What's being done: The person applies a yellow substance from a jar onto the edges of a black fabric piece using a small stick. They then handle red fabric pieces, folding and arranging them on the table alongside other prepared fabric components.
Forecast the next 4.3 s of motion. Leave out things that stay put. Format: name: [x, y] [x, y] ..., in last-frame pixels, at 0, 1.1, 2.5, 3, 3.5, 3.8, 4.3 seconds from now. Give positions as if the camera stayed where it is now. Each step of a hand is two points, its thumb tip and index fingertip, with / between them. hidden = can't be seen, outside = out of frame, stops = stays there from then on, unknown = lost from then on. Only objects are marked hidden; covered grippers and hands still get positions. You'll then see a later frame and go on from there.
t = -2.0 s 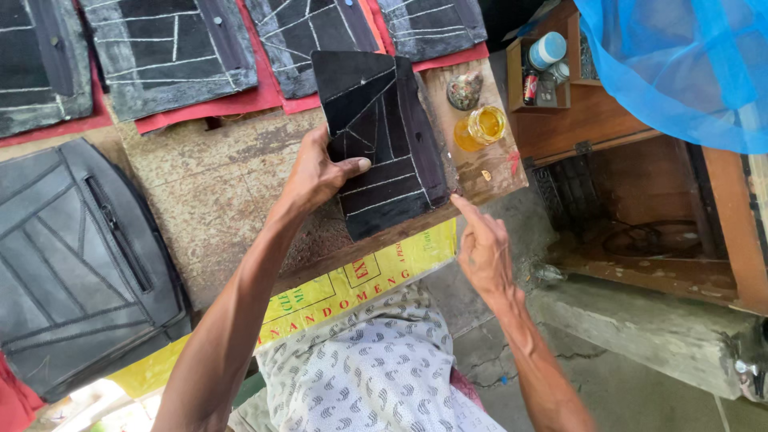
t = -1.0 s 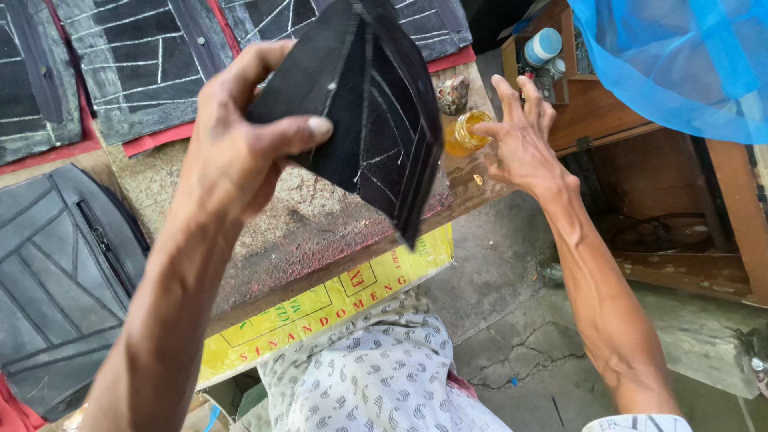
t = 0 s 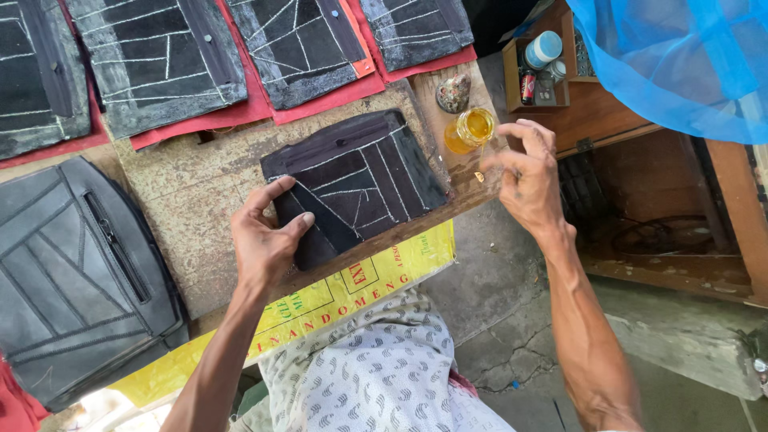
right hand: [509, 164]/[489, 150] [381, 273]/[365, 235] [437, 237]/[424, 191] [373, 269]/[344, 226] [370, 299]/[332, 256] [379, 298]/[340, 259] [352, 294]/[312, 253]

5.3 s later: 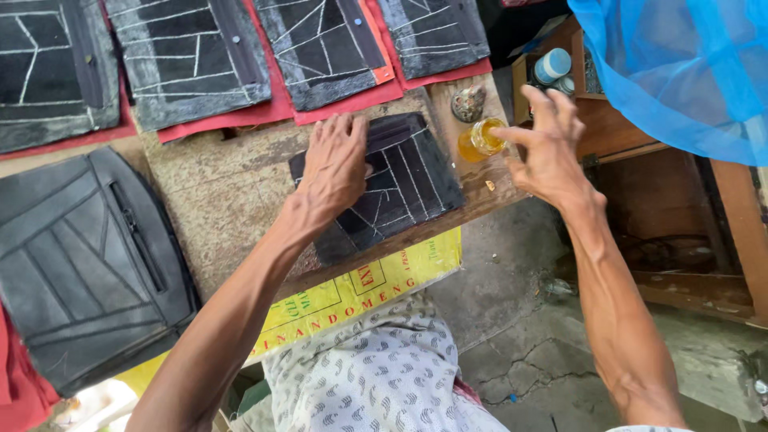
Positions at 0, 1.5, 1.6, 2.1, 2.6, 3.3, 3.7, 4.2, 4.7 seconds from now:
black patchwork panel with white stitching: [378, 186] [379, 166] [379, 165] [378, 156] stops
small glass jar of yellow glue: [481, 140] [481, 140] [481, 140] [498, 142] [469, 131] [475, 132] stops
left hand: [363, 158]/[363, 121] [359, 182]/[356, 154] [360, 183]/[358, 153] [362, 192]/[355, 146] [360, 193]/[352, 148] [463, 158]/[465, 71] [474, 155]/[472, 70] stops
right hand: [510, 164]/[495, 134] [515, 157]/[501, 146] [512, 155]/[499, 146] [504, 167]/[506, 152] [482, 148]/[481, 136] [486, 150]/[484, 131] [584, 134]/[575, 106] [509, 157]/[485, 139] [546, 170]/[525, 172]

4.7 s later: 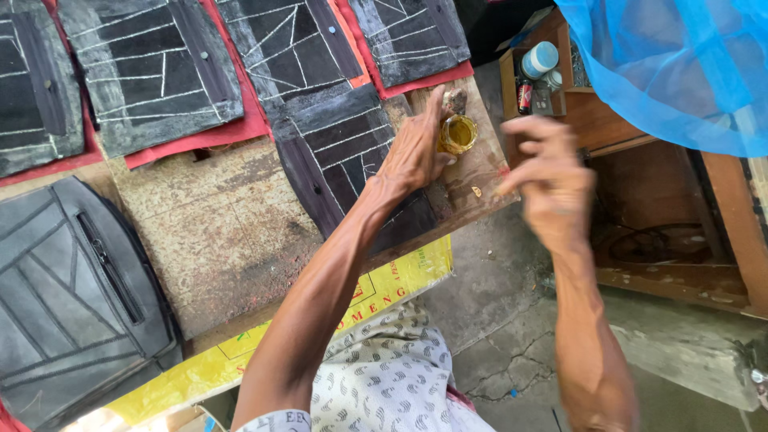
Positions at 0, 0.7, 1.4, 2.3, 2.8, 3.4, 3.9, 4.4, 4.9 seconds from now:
left hand: [455, 160]/[442, 72] [313, 159]/[270, 135] [332, 192]/[309, 150] [332, 192]/[310, 147] [330, 193]/[307, 151] [331, 192]/[308, 148] [330, 193]/[307, 143] [325, 194]/[306, 147] [343, 125]/[315, 105]
right hand: [523, 174]/[500, 179] [416, 242]/[413, 167] [424, 278]/[425, 216] [377, 289]/[352, 239] [447, 259]/[433, 219] [439, 262]/[415, 212] [417, 269]/[388, 229] [381, 307]/[340, 260] [391, 305]/[348, 262]

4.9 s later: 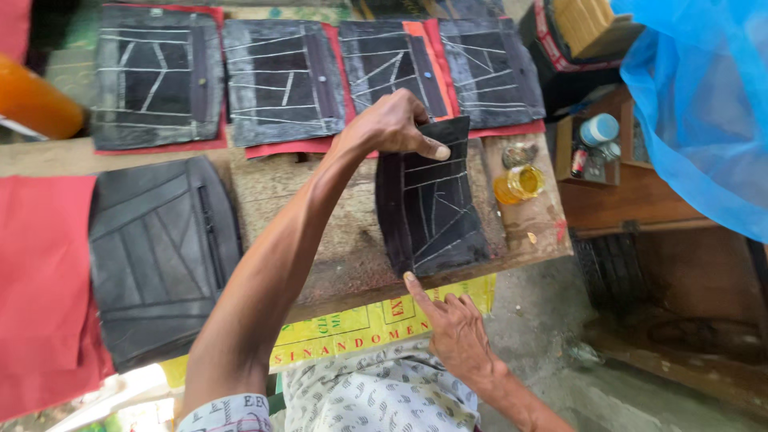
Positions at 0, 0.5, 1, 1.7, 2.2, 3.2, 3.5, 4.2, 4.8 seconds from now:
black patchwork panel with white stitching: [432, 198] [424, 188] [418, 209] stops
left hand: [435, 155]/[411, 134] [410, 162]/[435, 148] [380, 212]/[378, 187] [392, 222]/[392, 201] [393, 222]/[393, 197] stops
right hand: [440, 326]/[413, 275] [559, 212]/[535, 182] [565, 204]/[546, 180] [489, 289]/[500, 246] [485, 302]/[485, 249] [433, 305]/[422, 264] [423, 312]/[403, 268] [412, 313]/[390, 268] [442, 314]/[425, 260]

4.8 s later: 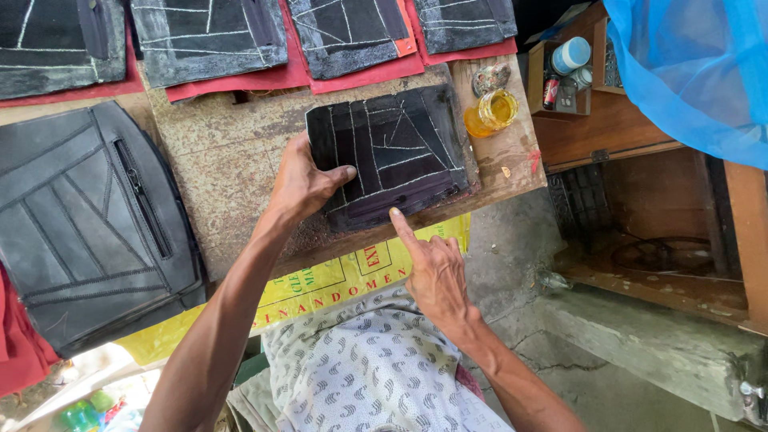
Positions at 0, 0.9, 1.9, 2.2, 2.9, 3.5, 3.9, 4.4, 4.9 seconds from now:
black patchwork panel with white stitching: [386, 157] [387, 159] [383, 156] [386, 158] [392, 169] [404, 132] outside outside outside
left hand: [356, 172]/[355, 139] [354, 173]/[350, 142] [354, 172]/[352, 143] [352, 172]/[351, 143] [346, 186]/[342, 155] [315, 153]/[321, 108] outside outside outside
right hand: [420, 264]/[398, 210] [456, 242]/[440, 194] [485, 222]/[456, 174] [480, 236]/[457, 187] [393, 296]/[363, 238] [493, 238]/[464, 167] [403, 208]/[411, 164] unknown

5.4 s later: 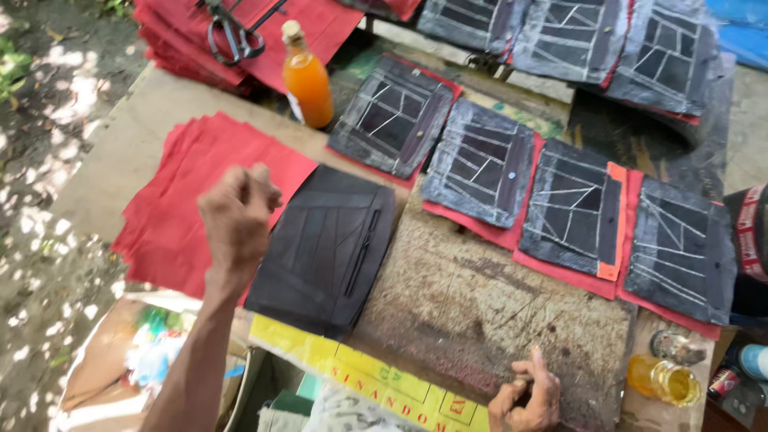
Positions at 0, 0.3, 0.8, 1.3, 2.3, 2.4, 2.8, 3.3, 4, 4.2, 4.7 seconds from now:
black patchwork panel with white stitching: [322, 250] [323, 260] [351, 256] [436, 311] [547, 330] [547, 329] [540, 325] [550, 330] stops
left hand: [272, 170]/[268, 188] [300, 268]/[288, 255] [323, 306]/[309, 312] [386, 416]/[383, 390] [521, 345]/[552, 326] [519, 344]/[550, 325] [520, 345]/[549, 315] [519, 352]/[557, 322] stops
right hand: [524, 385]/[537, 350] [519, 393]/[532, 357] [523, 391]/[564, 356] [483, 382]/[542, 342] [645, 421]/[636, 376] [648, 412]/[634, 373] outside/[664, 400] outside/[588, 426] outside/[535, 408] outside/[480, 389] outside/[578, 410]

